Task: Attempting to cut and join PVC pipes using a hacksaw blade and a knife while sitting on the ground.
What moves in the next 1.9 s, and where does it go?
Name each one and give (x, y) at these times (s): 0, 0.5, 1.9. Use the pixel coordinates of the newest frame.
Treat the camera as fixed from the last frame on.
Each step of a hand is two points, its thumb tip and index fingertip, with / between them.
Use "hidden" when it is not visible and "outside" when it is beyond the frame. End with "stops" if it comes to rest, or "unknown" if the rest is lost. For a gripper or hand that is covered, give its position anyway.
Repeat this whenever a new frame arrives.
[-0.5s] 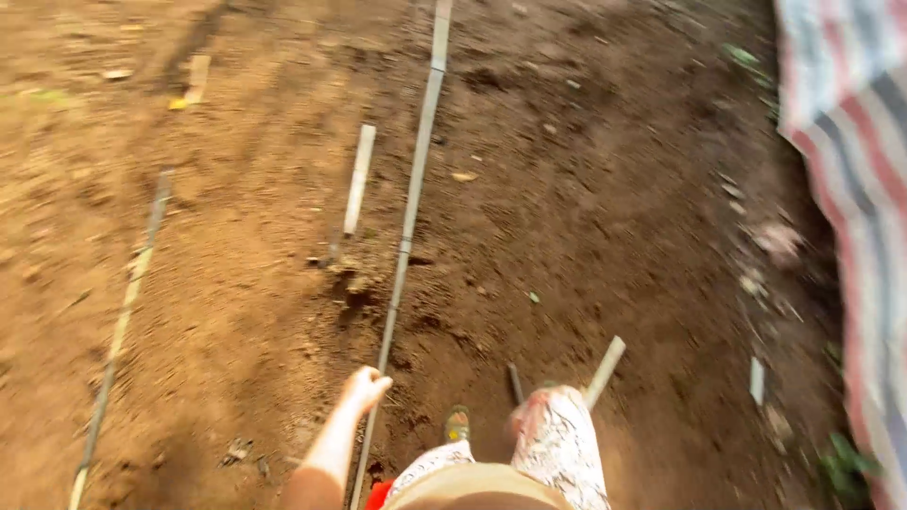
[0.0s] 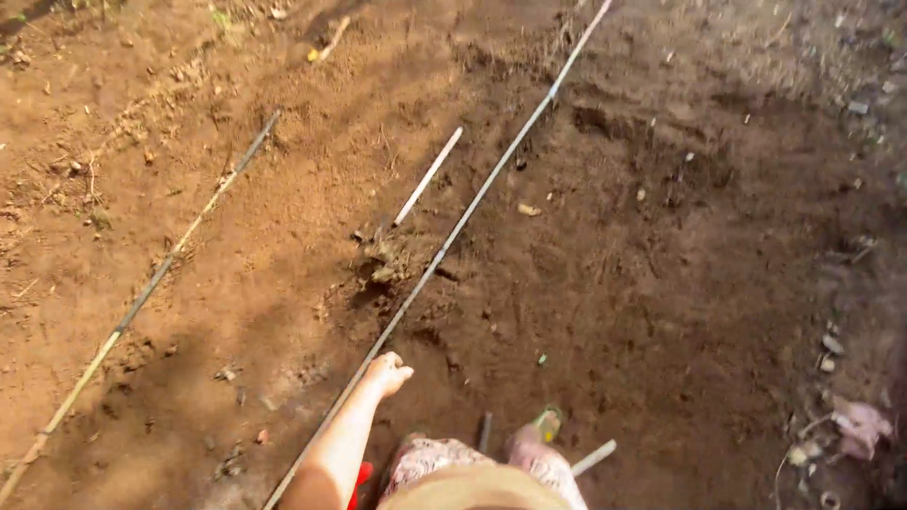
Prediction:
left hand: (411, 372)/(400, 364) (439, 301)/(429, 294) (430, 273)/(423, 272)

